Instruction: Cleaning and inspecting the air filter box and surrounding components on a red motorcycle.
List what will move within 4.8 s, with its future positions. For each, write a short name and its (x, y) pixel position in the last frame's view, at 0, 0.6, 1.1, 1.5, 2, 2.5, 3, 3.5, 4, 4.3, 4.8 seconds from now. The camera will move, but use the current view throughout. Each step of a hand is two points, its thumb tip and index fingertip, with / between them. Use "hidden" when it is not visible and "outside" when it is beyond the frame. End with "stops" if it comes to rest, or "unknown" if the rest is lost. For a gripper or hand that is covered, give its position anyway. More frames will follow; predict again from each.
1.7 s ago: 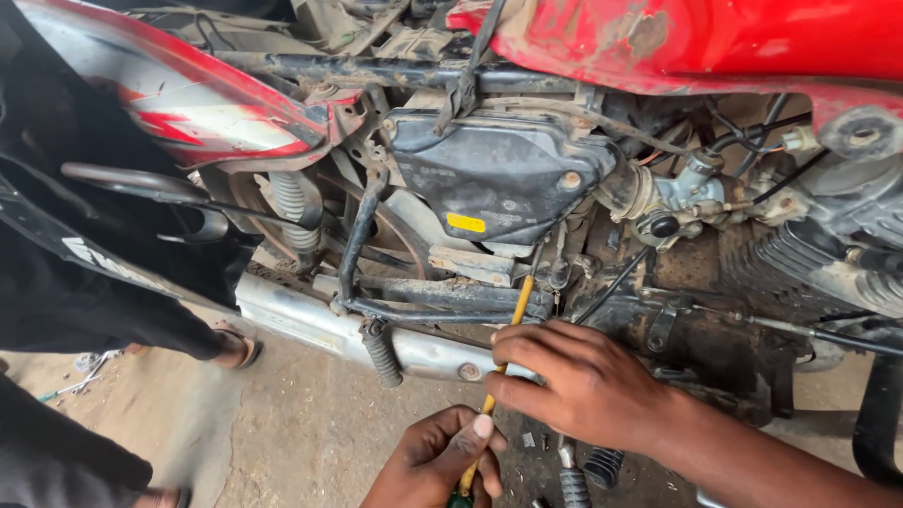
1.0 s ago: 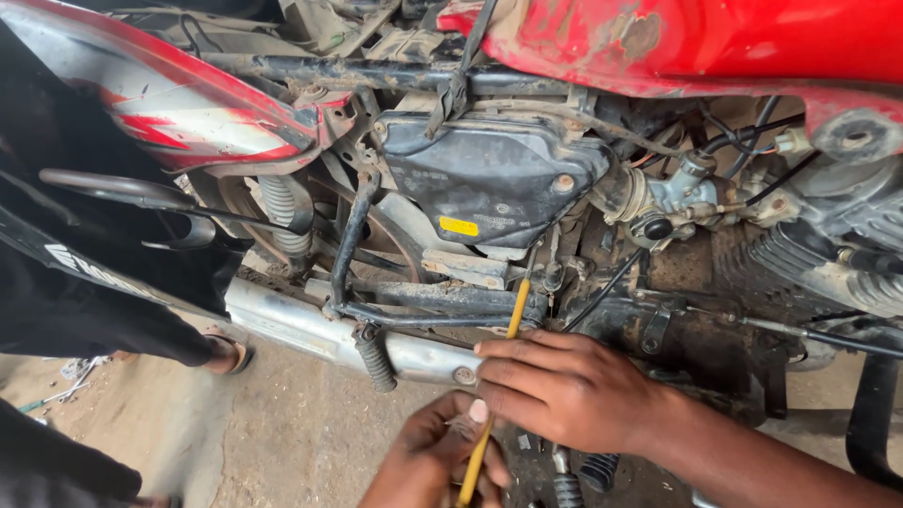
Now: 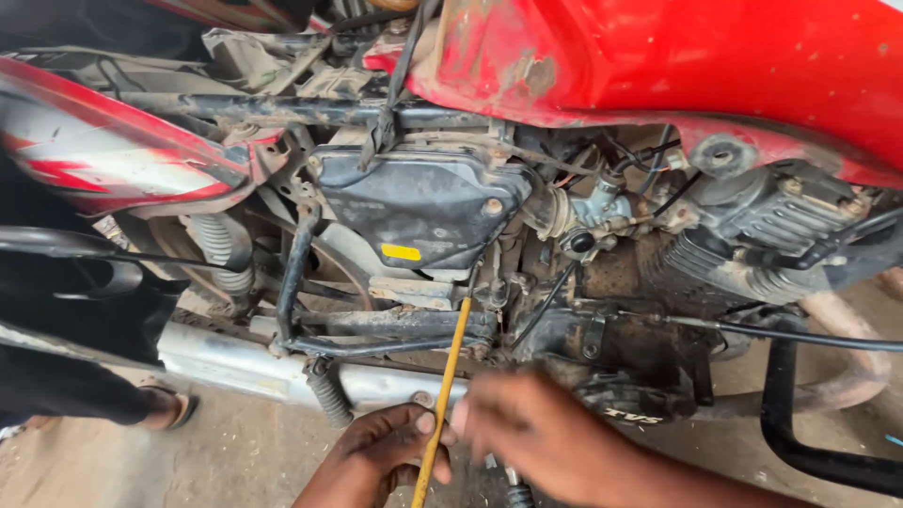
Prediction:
long yellow screwdriver with green handle: (439, 421) (467, 420) (466, 425) (457, 424) (455, 418) (451, 416) (452, 410) (454, 409) (462, 423) (466, 417) (429, 434)
left hand: (430, 410)/(451, 431) (475, 302)/(475, 326) (470, 296)/(492, 314) (469, 296)/(488, 318) (467, 300)/(488, 313) (466, 286)/(485, 309) (473, 282)/(489, 302) (466, 269)/(485, 272) (471, 267)/(484, 271) (486, 260)/(490, 273) (391, 283)/(407, 297)
right hand: (464, 399)/(468, 393) (464, 474)/(456, 485) (465, 459)/(435, 454) (470, 448)/(442, 448) (469, 436)/(442, 435) (461, 430)/(433, 426) (452, 431)/(434, 438) (445, 426)/(445, 437) (450, 448)/(450, 457) (451, 446)/(450, 455) (427, 497)/(412, 483)

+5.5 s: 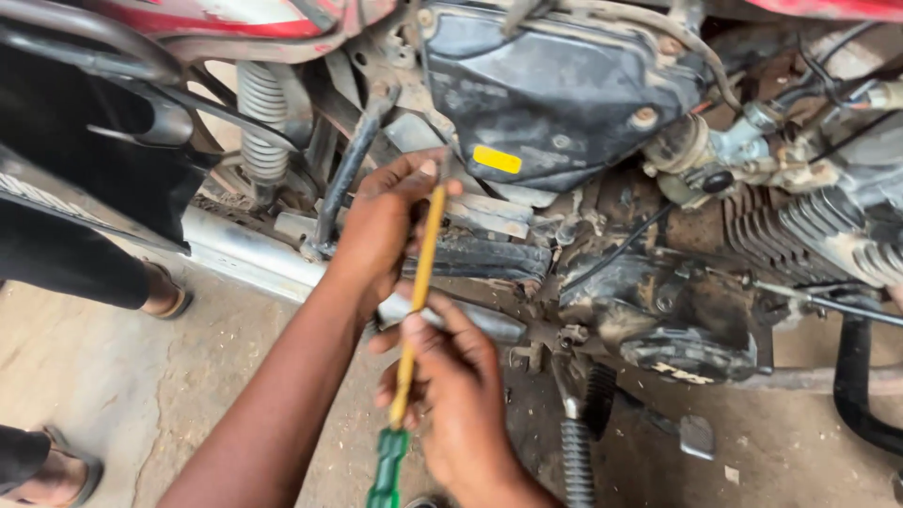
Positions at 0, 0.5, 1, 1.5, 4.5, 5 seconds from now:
long yellow screwdriver with green handle: (412, 332) (427, 313) (419, 314) (389, 313) (422, 323) (417, 331)
left hand: (430, 168)/(453, 157) (448, 164)/(457, 145) (450, 162)/(458, 146) (443, 162)/(456, 144) (463, 169)/(483, 199) (469, 174)/(479, 207)
right hand: (411, 323)/(391, 299) (428, 312)/(410, 284) (433, 301)/(403, 278) (330, 417)/(351, 363) unknown

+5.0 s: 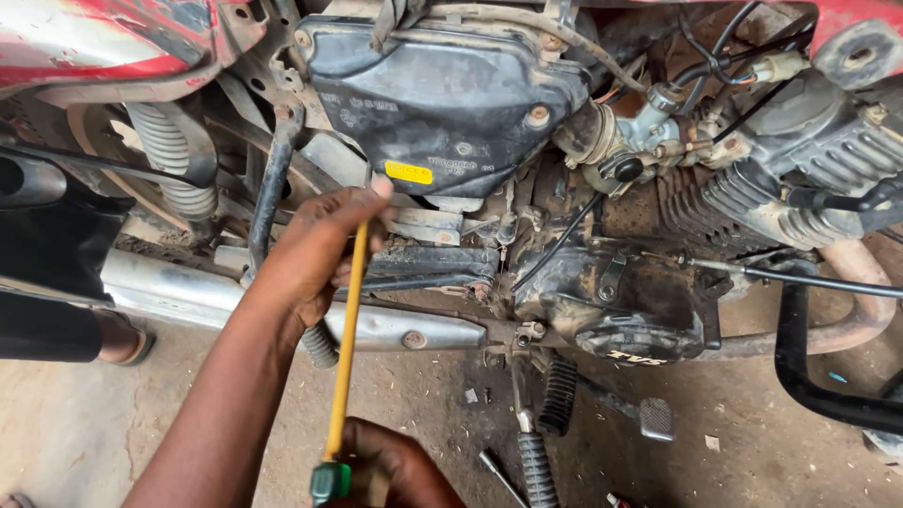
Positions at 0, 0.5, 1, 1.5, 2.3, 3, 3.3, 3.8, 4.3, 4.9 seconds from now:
long yellow screwdriver with green handle: (346, 353) (342, 355) (328, 349) (330, 348) (344, 348) (343, 353) (340, 355) (339, 348) (353, 354) (325, 326)
left hand: (370, 185)/(390, 216) (374, 195)/(377, 220) (363, 190)/(386, 215) (359, 187)/(387, 218) (367, 194)/(382, 220) (365, 188)/(393, 215) (360, 192)/(382, 217) (350, 173)/(385, 207) (359, 155)/(372, 169) (282, 121)/(331, 159)
right hand: (328, 480)/(323, 454) (335, 455)/(286, 441) (302, 489)/(251, 467) (304, 495)/(272, 478) (314, 491)/(316, 462) (317, 482)/(295, 482) (312, 470)/(269, 442) (318, 491)/(304, 473) (334, 463)/(312, 458) (302, 450)/(285, 419)

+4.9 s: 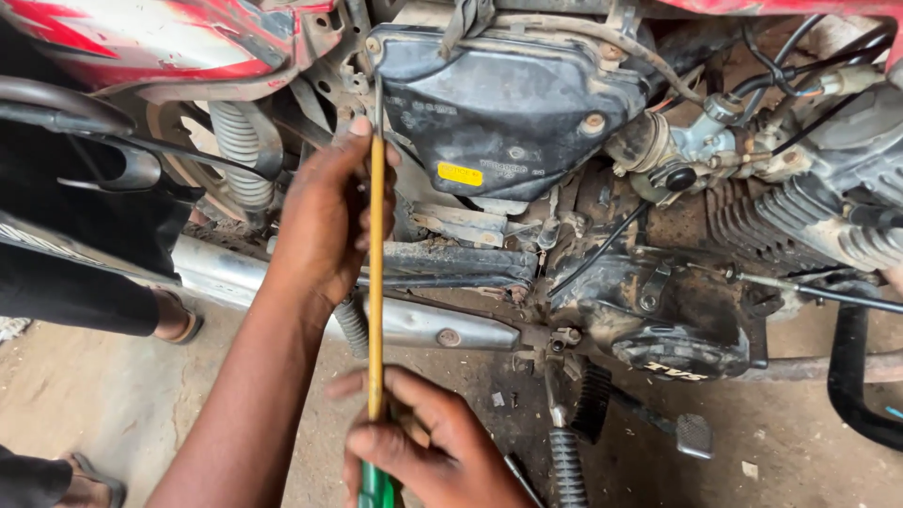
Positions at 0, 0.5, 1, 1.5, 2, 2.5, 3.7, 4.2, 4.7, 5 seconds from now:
long yellow screwdriver with green handle: (375, 317) (360, 291) (365, 292) (346, 284) (251, 279) (223, 261) (293, 280) (296, 278) (295, 290) (296, 290)
left hand: (349, 128)/(389, 163) (341, 113)/(376, 130) (346, 115)/(379, 129) (336, 103)/(380, 130) (323, 81)/(343, 123) (313, 80)/(352, 115) (330, 115)/(344, 165) (329, 118)/(352, 177) (334, 116)/(368, 168) (333, 120)/(372, 158)
right hand: (351, 430)/(334, 402) (343, 388)/(318, 352) (349, 387)/(324, 351) (321, 388)/(291, 351) unknown

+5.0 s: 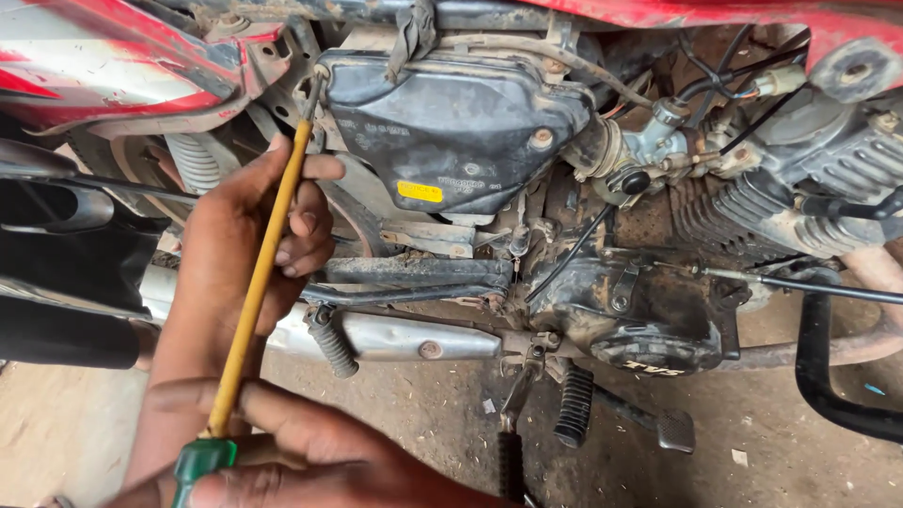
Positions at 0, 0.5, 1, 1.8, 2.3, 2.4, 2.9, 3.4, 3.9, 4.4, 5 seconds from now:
long yellow screwdriver with green handle: (247, 322) (234, 319) (216, 332) (210, 331) (228, 340) (249, 337) (232, 342) (248, 341) (263, 313) (290, 296) (341, 275)
left hand: (275, 140)/(321, 176) (269, 131)/(313, 167) (259, 115)/(310, 174) (265, 113)/(308, 164) (260, 116)/(304, 168) (281, 118)/(307, 172) (284, 135)/(288, 183) (284, 123)/(301, 174) (280, 117)/(304, 161) (321, 95)/(292, 94) (344, 80)/(310, 76)
right hand: (221, 471)/(180, 428) (179, 473)/(170, 469) (185, 477)/(156, 445) (150, 501)/(116, 446) (158, 477)/(129, 440) (163, 464)/(148, 439) (151, 486)/(127, 451) (185, 503)/(150, 443) (233, 456)/(242, 433) outside/(402, 460) (408, 480)/(396, 423)

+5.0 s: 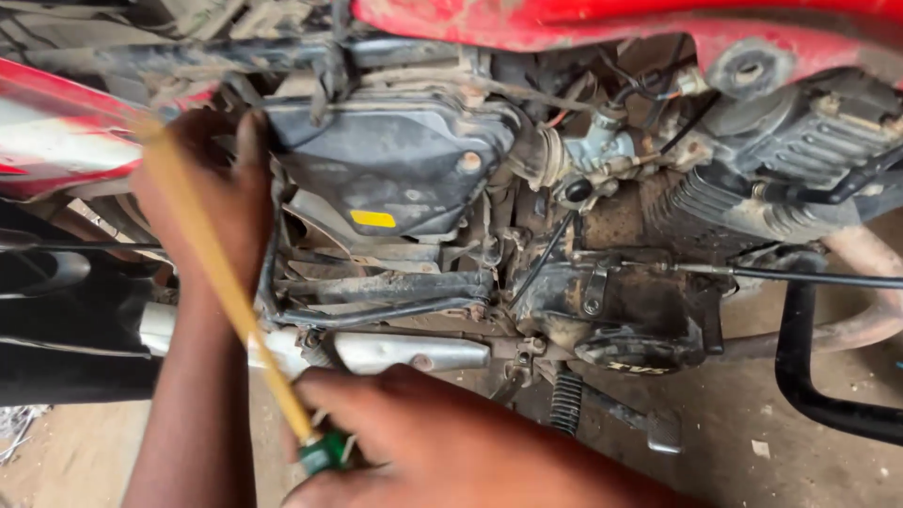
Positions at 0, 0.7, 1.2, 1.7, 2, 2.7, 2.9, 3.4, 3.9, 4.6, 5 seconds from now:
long yellow screwdriver with green handle: (240, 310) hidden hidden hidden (284, 378) (330, 318) (77, 435) outside outside (405, 50) (378, 64)
left hand: (260, 121)/(232, 120) (242, 124)/(237, 131) (248, 115)/(242, 125) (245, 134)/(246, 122) (271, 130)/(251, 121) (259, 123)/(219, 98) (267, 115)/(231, 99) (250, 118)/(221, 97) (244, 116)/(222, 91) (228, 120)/(211, 110) (234, 125)/(199, 115)

